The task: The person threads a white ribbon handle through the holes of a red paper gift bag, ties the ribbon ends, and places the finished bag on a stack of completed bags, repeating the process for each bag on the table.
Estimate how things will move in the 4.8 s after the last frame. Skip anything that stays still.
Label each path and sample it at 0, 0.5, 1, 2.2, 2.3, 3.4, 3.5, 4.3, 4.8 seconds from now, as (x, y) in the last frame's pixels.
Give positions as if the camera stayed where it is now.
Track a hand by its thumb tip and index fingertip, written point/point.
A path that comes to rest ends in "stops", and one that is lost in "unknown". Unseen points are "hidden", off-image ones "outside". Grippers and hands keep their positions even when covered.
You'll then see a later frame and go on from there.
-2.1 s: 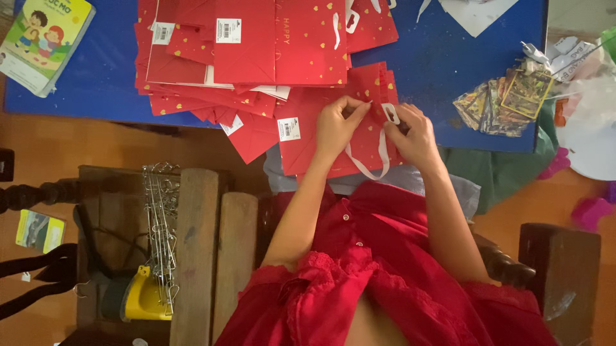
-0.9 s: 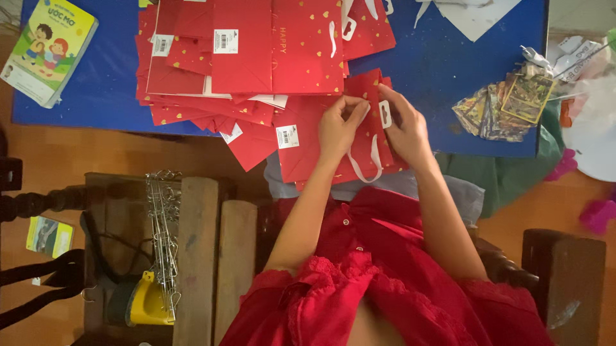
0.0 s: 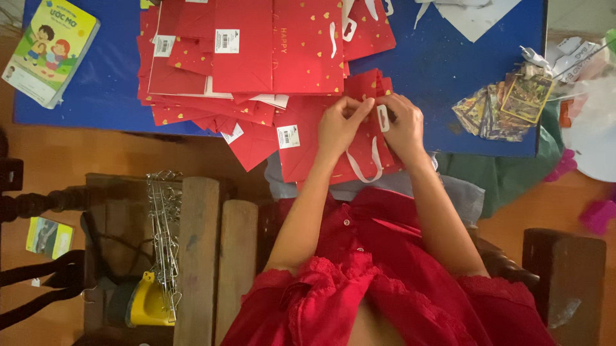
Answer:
white ribbon handle: (365, 179) (364, 179) (364, 173) (365, 166) (365, 166) (364, 155) (364, 155) (365, 145) (369, 139)
right hand: (379, 109)/(377, 102) (376, 111)/(375, 105) (376, 109)/(375, 89) (380, 106)/(378, 95) (376, 109)/(373, 98) (375, 111)/(373, 95) (374, 109)/(372, 97) (375, 108)/(375, 102) (378, 107)/(376, 101)

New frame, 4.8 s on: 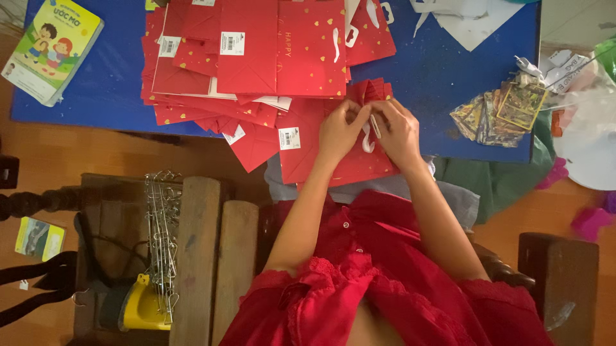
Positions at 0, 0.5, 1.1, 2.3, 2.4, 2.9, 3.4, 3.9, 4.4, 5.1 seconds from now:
red paper gift bag with gold hearts: (336, 134) (337, 133) (334, 137) (345, 147) (357, 151) (357, 142) (349, 132) stops
white ribbon handle: (368, 143) (401, 119) (369, 119) (383, 161) (392, 169) hidden hidden hidden (416, 148) (416, 148)
white ribbon handle: (422, 19) (422, 19) (422, 19) (422, 19) (422, 19) (422, 19) (422, 19) (422, 19) (421, 52) (420, 104)
left hand: (370, 108)/(362, 117) (369, 108)/(361, 120) (356, 119)/(346, 132) (367, 125)/(352, 141) (378, 133)/(365, 145) (350, 149)/(348, 155) (401, 160)/(385, 118) (407, 159)/(390, 116) (389, 138)/(376, 122) (376, 147)/(365, 147)
right hand: (377, 112)/(375, 106) (415, 96)/(411, 97) (377, 130)/(368, 129) (402, 148)/(414, 110) (402, 144)/(410, 125) (419, 159)/(396, 148) (408, 137)/(406, 107) (413, 79)/(413, 67) (419, 24)/(412, 16) (424, 109)/(430, 108)

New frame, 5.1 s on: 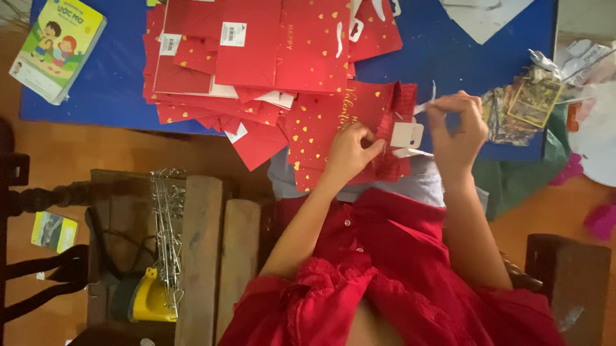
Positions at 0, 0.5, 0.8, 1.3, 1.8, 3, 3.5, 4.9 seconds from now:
white ribbon handle: (426, 102) (421, 107) (422, 107) (422, 107) (424, 105) (417, 107) (407, 127) (379, 138)
left hand: (382, 143)/(370, 143) (378, 142)/(368, 137) (373, 150)/(364, 146) (380, 150)/(369, 147) (379, 146)/(376, 143) (377, 135)/(371, 135) (383, 142)/(381, 128) (383, 143)/(384, 134)
right hand: (431, 106)/(437, 105) (387, 141)/(391, 136) (389, 150)/(392, 146) (389, 155)/(393, 149) (389, 152)/(393, 146) (392, 144)/(393, 140) (393, 145)/(395, 149) (394, 146)/(394, 146)

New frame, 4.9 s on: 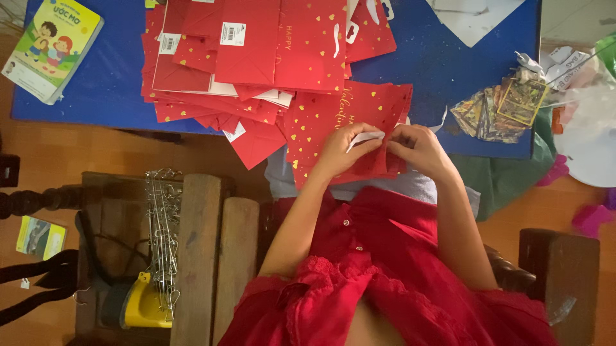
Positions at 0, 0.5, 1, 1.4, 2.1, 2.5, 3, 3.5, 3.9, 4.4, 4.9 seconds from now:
white ribbon handle: (375, 136) (375, 131) (361, 118) (364, 118) (362, 129) (362, 128) (361, 126) (369, 129) (361, 119) (347, 116) (339, 123)
left hand: (379, 142)/(379, 135) (379, 139)/(378, 130) (372, 131)/(368, 118) (377, 137)/(372, 137) (377, 133)/(367, 139) (374, 131)/(366, 133) (366, 127)/(362, 128) (378, 139)/(367, 142) (364, 120)/(363, 126) (339, 114)/(352, 114) (334, 125)/(340, 110)
right hand: (389, 146)/(389, 147) (388, 145)/(389, 146) (388, 145)/(389, 146) (390, 145)/(391, 146) (388, 145)/(390, 144) (388, 143)/(392, 138) (387, 142)/(390, 137) (391, 145)/(391, 140) (390, 143)/(390, 140) (390, 135)/(393, 140) (392, 134)/(394, 137)

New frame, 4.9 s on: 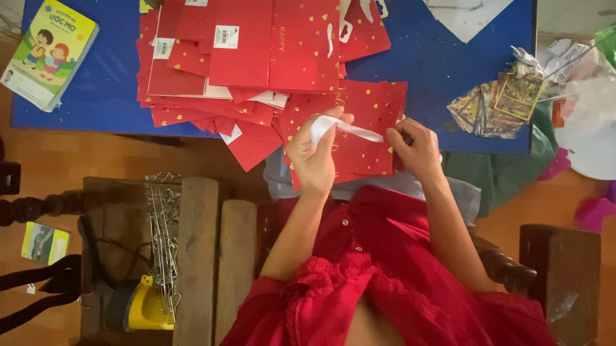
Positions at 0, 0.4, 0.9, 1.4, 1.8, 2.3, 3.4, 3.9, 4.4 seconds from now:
white ribbon handle: (336, 123) (332, 150) (342, 161) (373, 172) (376, 181) (378, 182) (374, 180) stops
left hand: (330, 124)/(336, 110) (307, 150)/(310, 142) (322, 167)/(315, 160) (372, 121)/(377, 118) (376, 117)/(378, 111) (384, 121)/(385, 118) (392, 111)/(386, 111) (395, 114)/(384, 109) (387, 114)/(384, 114)
right hand: (390, 132)/(393, 135) (391, 130)/(397, 129) (391, 130)/(395, 117) (387, 126)/(396, 121) (388, 115)/(400, 114) (398, 115)/(402, 119) (402, 118)/(401, 113) (401, 115)/(399, 110) (393, 117)/(395, 108)

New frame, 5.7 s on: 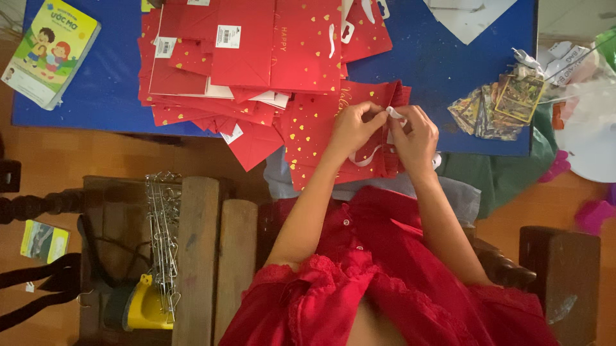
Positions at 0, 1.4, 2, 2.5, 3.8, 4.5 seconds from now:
red paper gift bag with gold hearts: (344, 134) (344, 133) (344, 132) (347, 126) (439, 38) (278, 51)
white ribbon handle: (366, 161) (430, 112) (446, 119) (385, 114) hidden (327, 33)
white ribbon handle: hidden hidden hidden hidden (520, 59) (363, 72)
left hand: (385, 115)/(384, 113) (385, 114)/(384, 115) (389, 121)/(383, 112) (384, 115)/(382, 96) (375, 122)/(378, 110) (368, 126)/(367, 117)
right hand: (391, 117)/(394, 111) (428, 109)/(428, 111) (435, 114)/(441, 109) (376, 149)/(373, 134) (496, 89)/(545, 54) (371, 79)/(366, 66)

